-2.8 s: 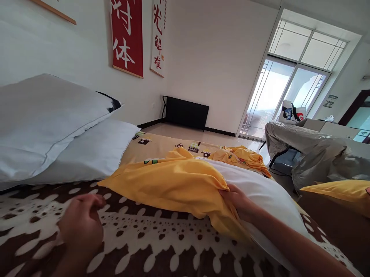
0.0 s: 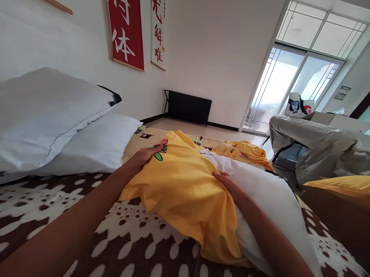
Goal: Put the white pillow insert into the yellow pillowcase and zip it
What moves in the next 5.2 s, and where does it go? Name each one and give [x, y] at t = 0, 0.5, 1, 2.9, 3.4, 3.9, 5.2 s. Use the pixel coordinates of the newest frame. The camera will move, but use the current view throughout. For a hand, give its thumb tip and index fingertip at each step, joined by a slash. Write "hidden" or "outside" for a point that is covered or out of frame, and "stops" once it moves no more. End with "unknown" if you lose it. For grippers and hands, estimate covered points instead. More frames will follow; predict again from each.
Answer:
yellow pillowcase: [182, 189] [176, 201] [184, 203] [159, 162] [162, 169] [156, 176] [162, 180]
white pillow insert: [269, 204] [259, 206] [245, 199] [221, 172] [229, 174] [219, 173] [219, 173]
left hand: [167, 147]/[167, 155] [152, 174]/[141, 181] [171, 167]/[161, 176] [136, 155]/[146, 155] [150, 151]/[163, 156] unknown
right hand: [212, 173]/[213, 177] [230, 183]/[228, 185] [230, 163]/[232, 168] [168, 121]/[165, 127] [153, 144]/[159, 134] [153, 146]/[152, 160] [154, 156]/[144, 161]

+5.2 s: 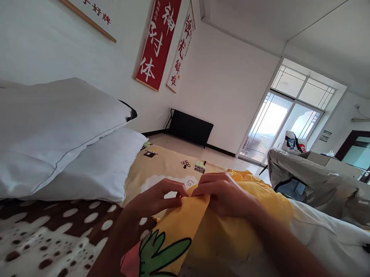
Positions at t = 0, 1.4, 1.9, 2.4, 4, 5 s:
yellow pillowcase: [214, 231] [206, 212] [204, 201] [217, 188] [208, 210] [202, 215]
white pillow insert: [315, 242] [308, 238] [303, 232] [305, 231] [306, 240] [304, 235]
right hand: [203, 196]/[193, 202] [208, 167]/[204, 172] [221, 158]/[222, 166] [192, 220]/[193, 226] [205, 185]/[205, 196] [204, 182]/[200, 186]

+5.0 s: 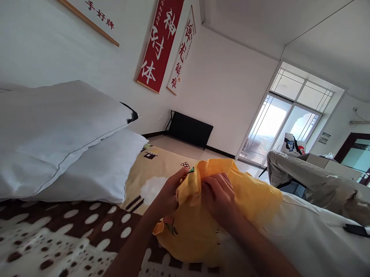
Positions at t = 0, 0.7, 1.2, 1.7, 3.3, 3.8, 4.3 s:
yellow pillowcase: [202, 215] [199, 203] [201, 202] [206, 202] [207, 202] [201, 196] [198, 199]
white pillow insert: [301, 235] [297, 230] [301, 233] [308, 239] [327, 245] [285, 229] [281, 227]
right hand: [205, 183]/[201, 187] [220, 168]/[219, 161] [223, 165]/[226, 177] [241, 177]/[237, 180] [270, 195]/[270, 188] [276, 183]/[272, 180] [283, 177]/[280, 171]

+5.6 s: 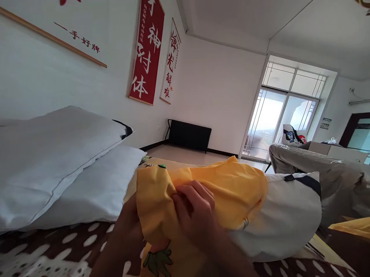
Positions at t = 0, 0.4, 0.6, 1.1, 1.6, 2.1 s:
yellow pillowcase: [217, 196] [194, 206] [179, 222] [175, 231] [181, 240] [182, 236]
right hand: [176, 197]/[173, 197] [175, 198]/[173, 205] [174, 183]/[172, 167] [169, 174]/[167, 181] [159, 193]/[167, 196] [175, 169]/[175, 177]

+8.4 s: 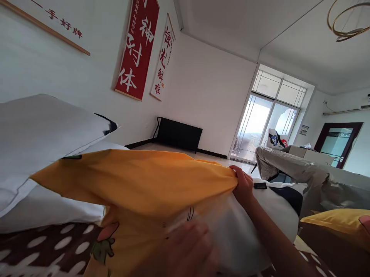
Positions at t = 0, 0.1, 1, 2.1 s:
yellow pillowcase: [153, 192] [153, 192] [160, 195] [174, 208]
white pillow insert: [243, 227] [244, 227] [253, 230] [263, 250]
right hand: [234, 176]/[229, 171] [235, 176]/[230, 170] [232, 192]/[227, 195] [223, 193]/[220, 187]

